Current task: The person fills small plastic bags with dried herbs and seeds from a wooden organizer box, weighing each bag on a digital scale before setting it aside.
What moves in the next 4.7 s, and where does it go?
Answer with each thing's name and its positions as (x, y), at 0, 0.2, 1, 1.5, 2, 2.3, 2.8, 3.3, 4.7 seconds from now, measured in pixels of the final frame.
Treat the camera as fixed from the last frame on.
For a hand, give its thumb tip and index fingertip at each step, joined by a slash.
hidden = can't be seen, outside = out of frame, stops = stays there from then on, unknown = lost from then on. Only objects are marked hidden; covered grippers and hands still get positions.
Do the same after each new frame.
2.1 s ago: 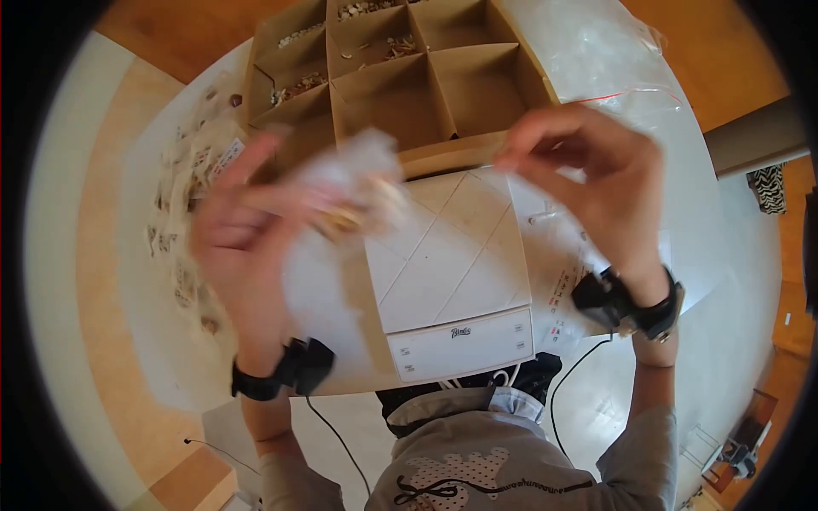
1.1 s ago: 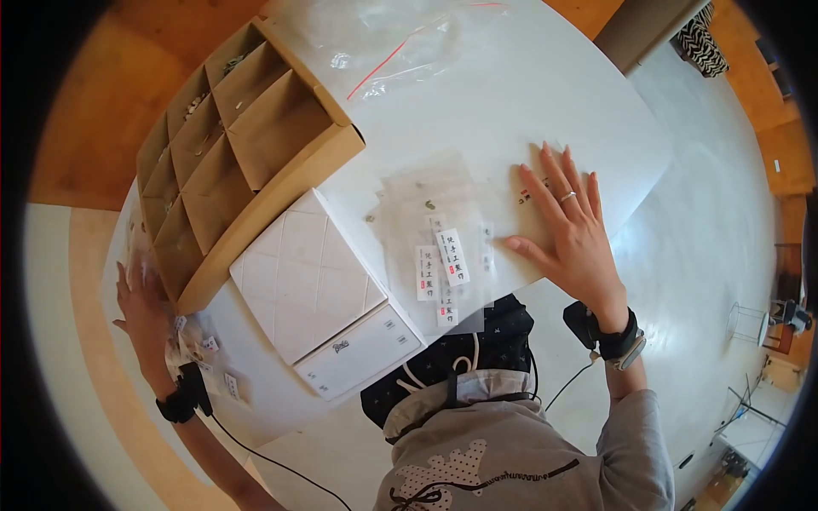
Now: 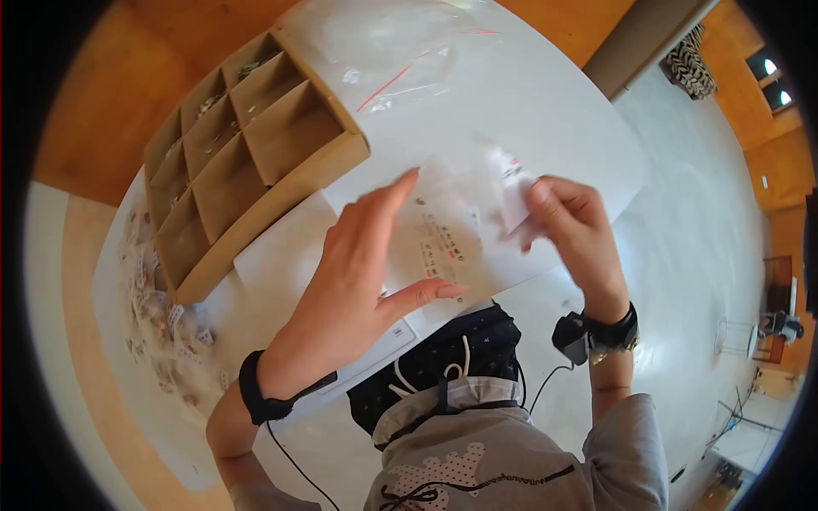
small clear labeled plastic bag: (509, 189) (401, 262) (217, 300) (208, 291) (215, 278) (214, 273) (210, 278) (208, 280) (231, 303)
pinch of dried orange peel strips: hidden hidden (164, 179) (197, 148) (219, 131) (223, 131) (180, 235) (194, 255) (225, 282)
left hand: (451, 291)/(425, 199) (388, 308)/(363, 236) (250, 328)/(220, 280) (218, 295)/(220, 276) (208, 280)/(229, 260) (209, 277)/(221, 266) (211, 282)/(214, 262) (209, 280)/(210, 257) (200, 273)/(222, 254)
right hand: (527, 188)/(502, 201) (418, 252)/(420, 279) (244, 307)/(262, 284) (230, 134)/(221, 129) (212, 130)/(208, 125) (212, 126)/(209, 120) (177, 226)/(171, 221) (204, 248)/(189, 245) (221, 269)/(221, 265)

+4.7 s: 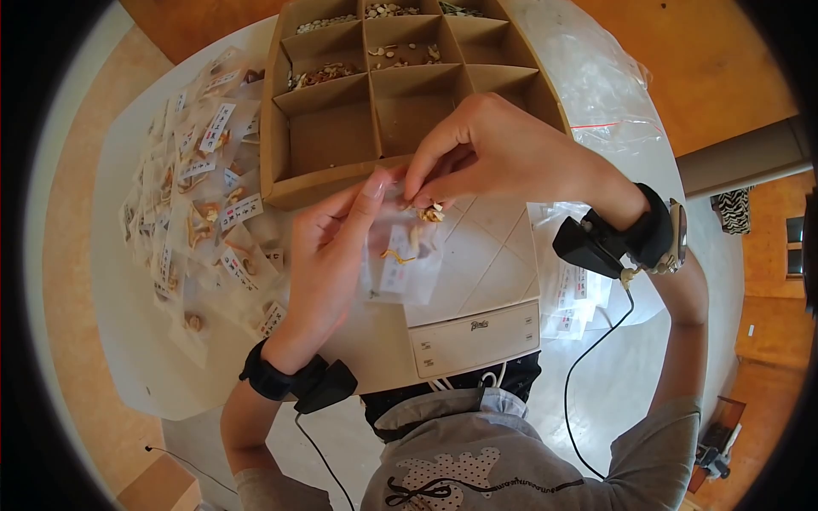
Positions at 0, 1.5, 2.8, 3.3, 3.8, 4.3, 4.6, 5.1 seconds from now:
small clear labeled plastic bag: (404, 243) (430, 266) (432, 258) (400, 226) (384, 215) (390, 218) (408, 245) (389, 234)
pinch of dried orange peel strips: (427, 217) (442, 271) (436, 257) (398, 259) (385, 251) (390, 253) (409, 270) (389, 258)
left hand: (376, 183)/(400, 176) (397, 209)/(417, 200) (383, 202)/(405, 185) (334, 188)/(365, 164) (300, 184)/(331, 154) (317, 183)/(344, 156) (353, 188)/(382, 167) (332, 186)/(362, 167)
right hand: (429, 198)/(417, 192) (448, 242)/(442, 227) (467, 210)/(455, 198) (414, 70)/(400, 61) (388, 61)/(376, 48) (398, 45)/(394, 33) (427, 201)/(408, 188) (421, 188)/(397, 162)

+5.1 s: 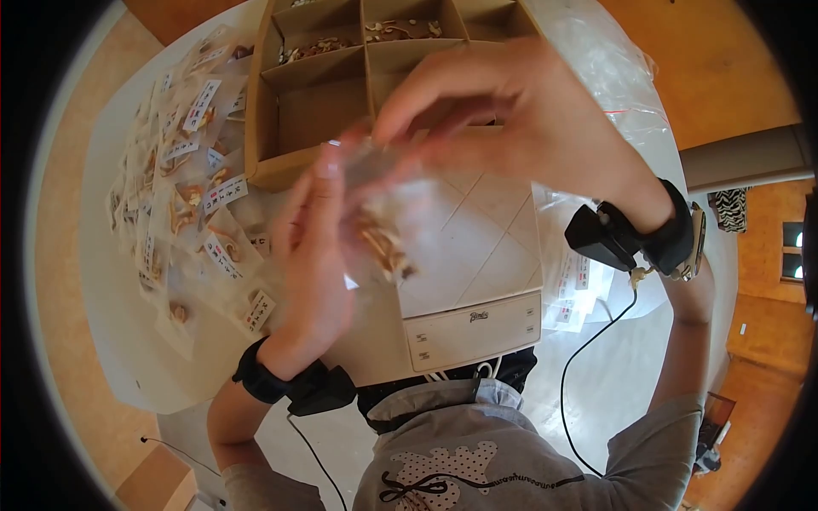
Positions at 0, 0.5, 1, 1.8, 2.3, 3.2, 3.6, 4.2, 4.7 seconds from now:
small clear labeled plastic bag: (383, 217) (361, 195) (393, 221) (434, 221) (461, 229) hidden hidden hidden hidden
small clear labeled plastic bag: hidden hidden hidden hidden hidden hidden (600, 258) (665, 217) (642, 270)
pinch of dried orange peel strips: (383, 244) (356, 224) (384, 245) (431, 249) (465, 244) hidden hidden hidden hidden
left hand: (321, 163)/(355, 143) (290, 148)/(325, 122) (331, 158)/(366, 134) (412, 207)/(409, 182) (397, 219)/(408, 205) (125, 113)/(118, 80) (395, 127)/(410, 84) (568, 331)/(591, 269) (610, 271)/(594, 260)
right hand: (422, 166)/(395, 136) (464, 189)/(443, 173) (440, 162)/(418, 153) (471, 209)/(467, 185) (496, 192)/(480, 187) (714, 187)/(689, 182) (597, 273)/(623, 223) (681, 223)/(647, 214) (673, 245)/(624, 226)

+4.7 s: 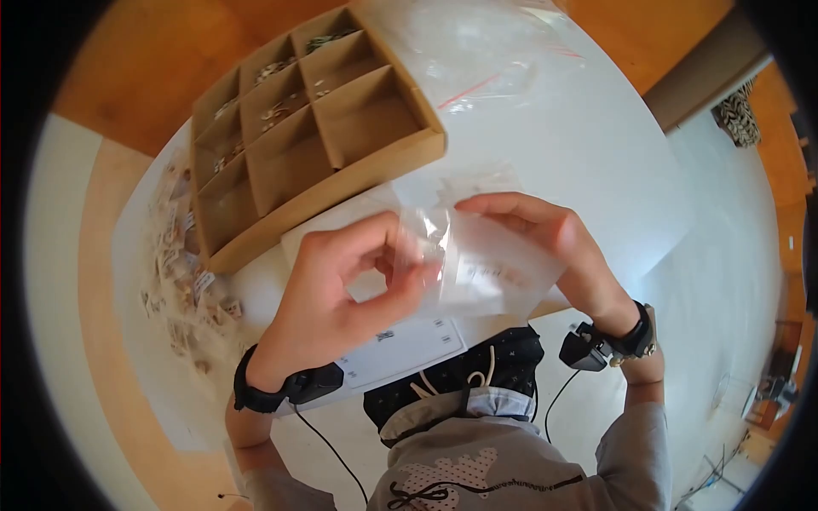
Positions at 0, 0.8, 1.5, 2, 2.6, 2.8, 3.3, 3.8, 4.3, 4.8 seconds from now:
small clear labeled plastic bag: (483, 264) (257, 243) (280, 229) (325, 241) (313, 250) (308, 258) (315, 238) (337, 268) (197, 234) hidden
pinch of dried orange peel strips: hidden hidden (267, 104) (309, 234) (315, 263) (312, 273) (325, 267) (341, 282) hidden hidden
left hand: (435, 278)/(414, 271) (267, 249)/(274, 241) (286, 240)/(270, 213) (331, 267)/(312, 220) (297, 244)/(317, 230) (285, 236)/(314, 229) (288, 238)/(302, 215) (301, 258)/(308, 245) (176, 254)/(160, 232) (378, 308)/(377, 248)
right hand: (532, 215)/(472, 215) (271, 138)/(267, 125) (259, 94)/(267, 90) (314, 224)/(309, 215) (287, 233)/(310, 227) (268, 235)/(284, 230) (331, 227)/(339, 212) (376, 232)/(360, 226) (490, 173)/(484, 147) (496, 281)/(495, 227)

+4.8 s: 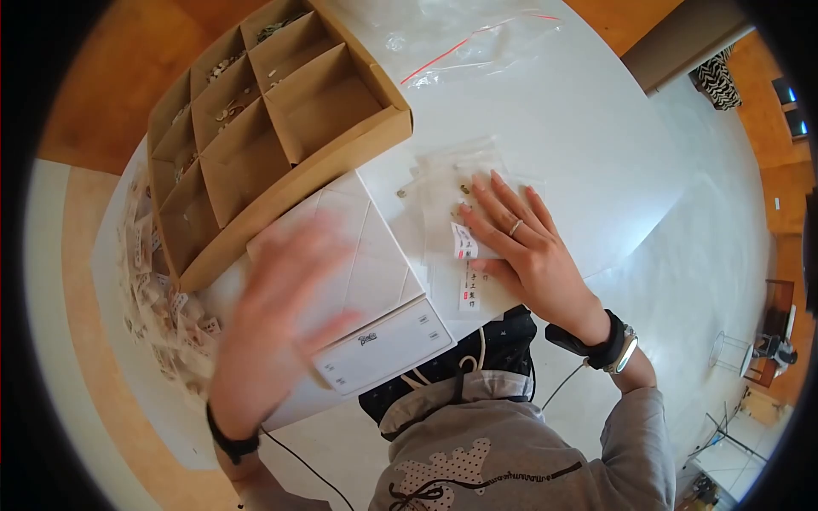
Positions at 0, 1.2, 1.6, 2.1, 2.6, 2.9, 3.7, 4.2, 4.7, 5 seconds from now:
small clear labeled plastic bag: (470, 217) (471, 237) (484, 230) (568, 69) (367, 175) (326, 268) (219, 261) (233, 266) (237, 261) (240, 270)
pinch of dried orange peel strips: hidden hidden hidden hidden hidden hidden hidden hidden (226, 99) (191, 150)
left hand: (348, 314)/(339, 250) (452, 345)/(456, 282) (450, 325)/(475, 247) (470, 350)/(472, 270) (347, 258)/(357, 248) (279, 306)/(286, 291) (223, 276)/(235, 282) (234, 282)/(255, 265) (235, 280)/(255, 268) (244, 288)/(255, 284)
right hand: (477, 266)/(470, 209) (507, 248)/(498, 210) (498, 234)/(490, 225) (612, 51)/(587, 56) (452, 145)/(421, 158) (354, 245)/(352, 226) (246, 111)/(226, 99) (241, 115)/(237, 112) (209, 94)/(215, 85) (171, 145)/(184, 133)

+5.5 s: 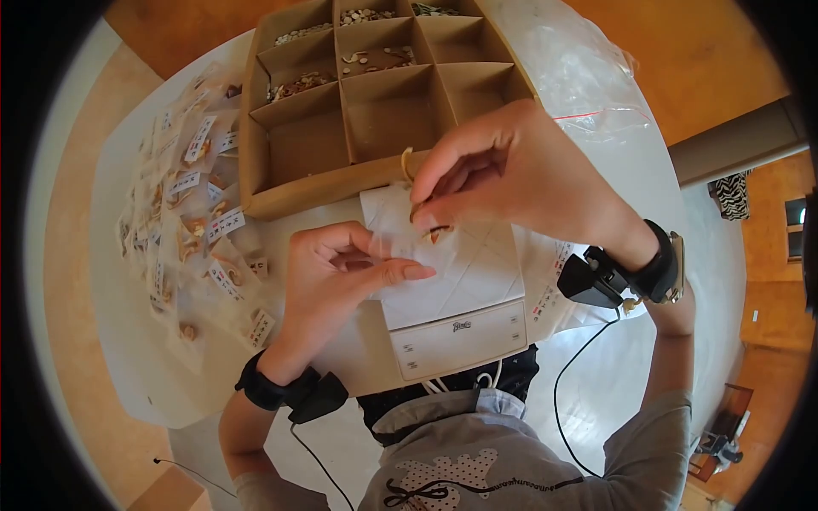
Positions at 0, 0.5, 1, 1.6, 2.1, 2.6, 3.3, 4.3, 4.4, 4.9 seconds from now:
small clear labeled plastic bag: (415, 245) (408, 253) (403, 263) (379, 246) (322, 200) (347, 211) (375, 236) (451, 282) (466, 294) (519, 319)
pinch of dried orange peel strips: (428, 224) (401, 224) (403, 237) (378, 262) (339, 230) (358, 240) (380, 253) (452, 297) (467, 308) (517, 328)
left hand: (409, 269)/(390, 267) (409, 255)/(386, 230) (382, 238)/(399, 197) (323, 207)/(355, 189) (270, 193)/(290, 156) (296, 193)/(332, 168) (319, 202)/(353, 175) (399, 266)/(415, 239) (406, 277)/(430, 262) (485, 328)/(485, 310)
right hand: (436, 212)/(428, 200) (427, 233)/(414, 219) (408, 240)/(404, 220) (337, 212)/(377, 194) (271, 84)/(279, 68) (367, 69)/(348, 61) (386, 191)/(363, 182) (475, 251)/(472, 239) (503, 263)/(492, 255) (551, 312)/(556, 302)

